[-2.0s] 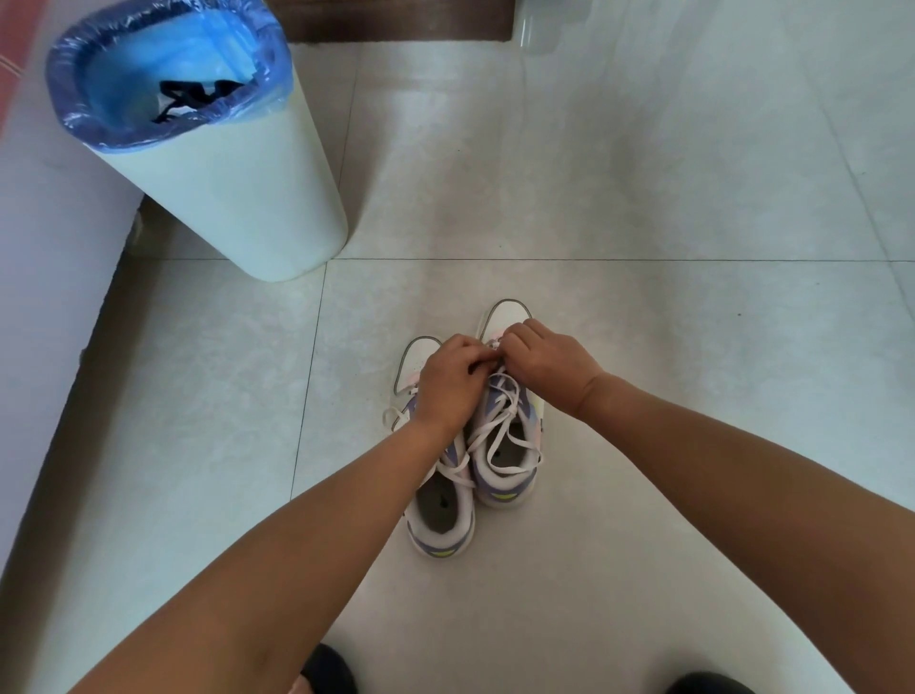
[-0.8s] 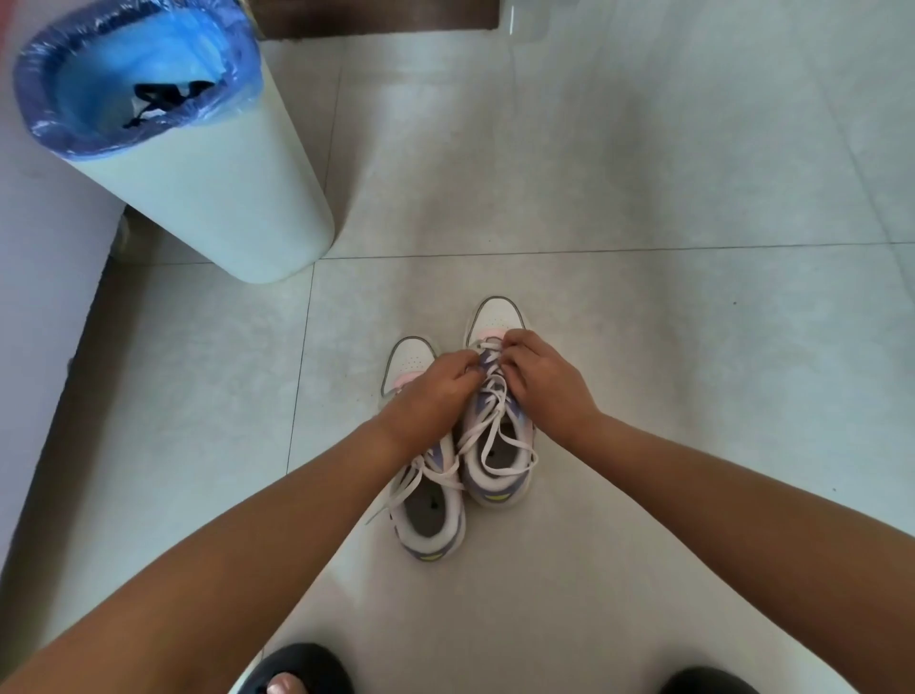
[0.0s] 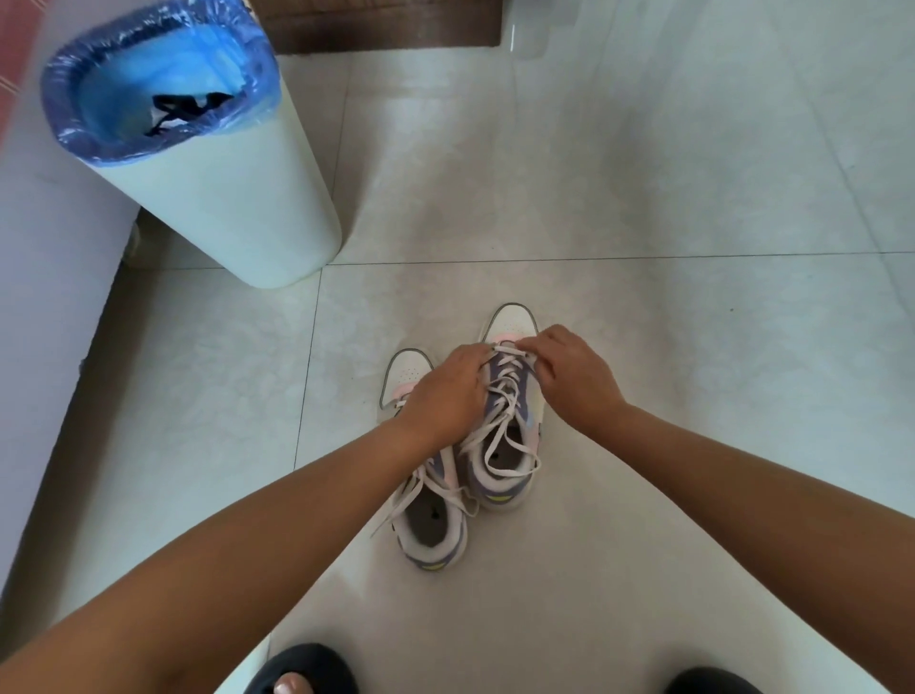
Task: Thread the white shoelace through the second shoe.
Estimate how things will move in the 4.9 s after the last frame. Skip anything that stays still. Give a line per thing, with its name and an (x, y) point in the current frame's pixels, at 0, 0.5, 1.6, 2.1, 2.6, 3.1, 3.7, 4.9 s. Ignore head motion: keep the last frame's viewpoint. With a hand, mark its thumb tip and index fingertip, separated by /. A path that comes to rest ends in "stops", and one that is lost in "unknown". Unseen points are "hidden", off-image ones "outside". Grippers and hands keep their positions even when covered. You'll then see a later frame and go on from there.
white and purple sneaker: (423, 467) (423, 467) (437, 452) (435, 452) (435, 454) (427, 456) (422, 447) (445, 446)
white and purple sneaker: (506, 406) (507, 407) (505, 438) (504, 429) (504, 429) (504, 429) (509, 441) (521, 439)
left hand: (488, 384)/(493, 358) (424, 449)/(419, 384) (437, 428)/(416, 430) (435, 390)/(424, 380) (439, 486)/(440, 442) (436, 474)/(432, 439) (511, 466)/(509, 419) (434, 480)/(435, 428)
right hand: (527, 364)/(514, 347) (523, 448)/(539, 410) (488, 498)/(488, 492) (427, 488)/(427, 434) (441, 482)/(444, 443) (444, 476)/(437, 476) (545, 486)/(528, 471) (511, 572)/(457, 508)

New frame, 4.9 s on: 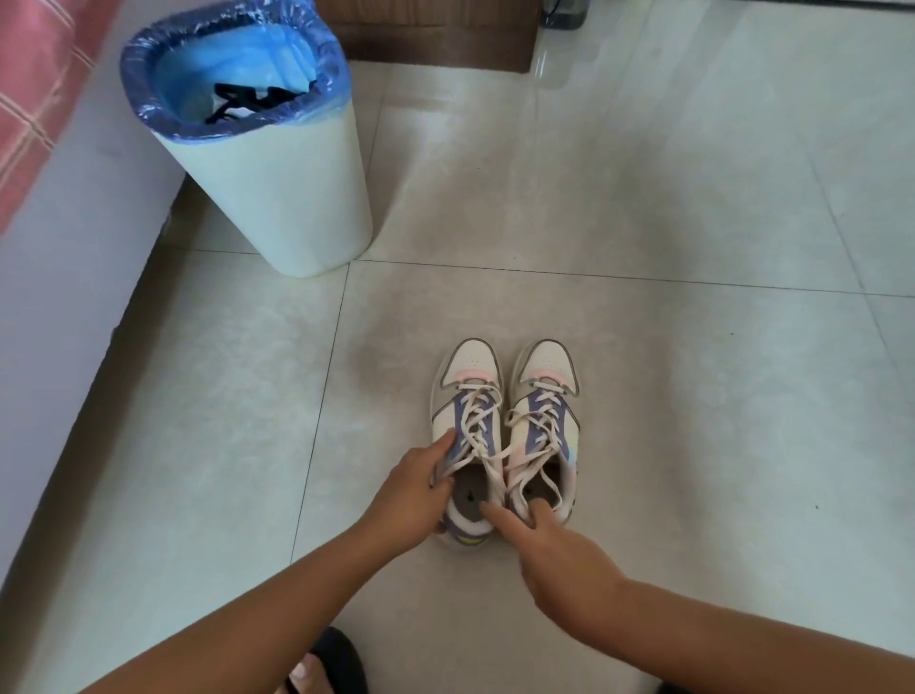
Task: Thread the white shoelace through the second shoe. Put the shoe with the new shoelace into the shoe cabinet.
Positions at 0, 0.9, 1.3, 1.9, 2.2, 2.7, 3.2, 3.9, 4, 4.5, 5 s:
white and purple sneaker: (469, 436) (624, 417) hidden hidden hidden hidden hidden hidden hidden hidden hidden
white and purple sneaker: (543, 434) (771, 333) hidden hidden hidden hidden hidden hidden hidden hidden hidden
left hand: (456, 468)/(458, 419) (419, 384)/(427, 373) unknown
right hand: (527, 559)/(478, 495) (720, 493)/(681, 440) unknown

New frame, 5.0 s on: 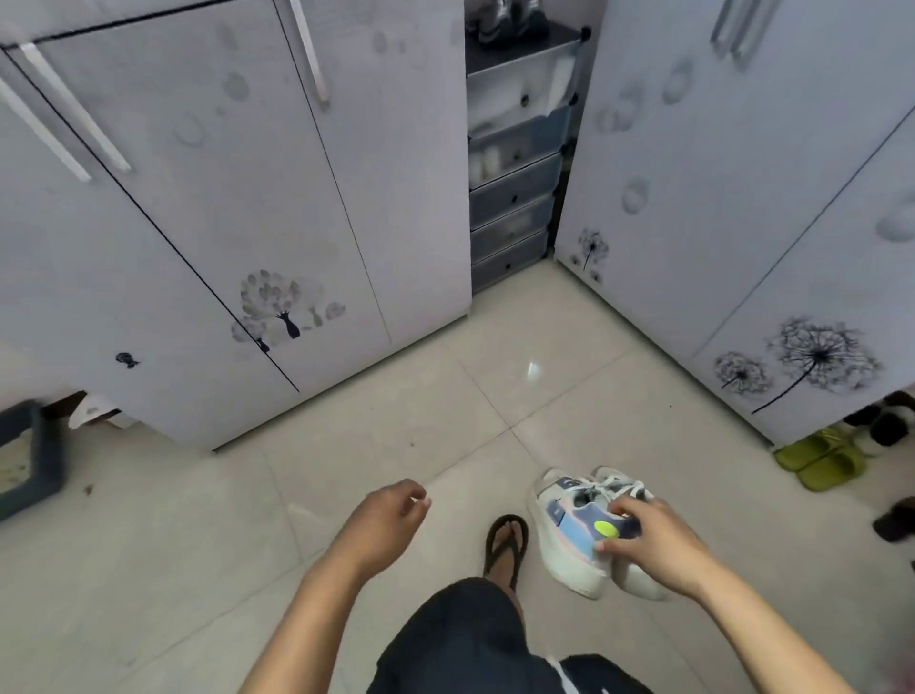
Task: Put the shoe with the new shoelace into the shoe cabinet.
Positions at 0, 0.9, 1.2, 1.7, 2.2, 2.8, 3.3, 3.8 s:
white and purple sneaker: (570, 529) (679, 242) (647, 222) (567, 259) (542, 292) (552, 295) (508, 288) (475, 283)
white and purple sneaker: (629, 508) (712, 210) (668, 194) (583, 238) (556, 277) (565, 283) (522, 271) (488, 269)
translucent plastic shoe cabinet door: (510, 262) (510, 262) (510, 262) (510, 262) (510, 262) (524, 261) (524, 232) (517, 233)
left hand: (427, 491)/(429, 493) (652, 199)/(645, 209) (616, 183)/(612, 193) (545, 247)/(539, 248) (510, 285)/(509, 273) (519, 282)/(528, 264) (501, 240)/(496, 244) (500, 235)/(493, 239)
right hand: (594, 544)/(608, 525) (696, 231)/(691, 225) (660, 214)/(656, 209) (576, 253)/(574, 251) (567, 309)/(558, 300) (565, 296)/(560, 299) (524, 297)/(520, 289) (476, 276)/(473, 269)

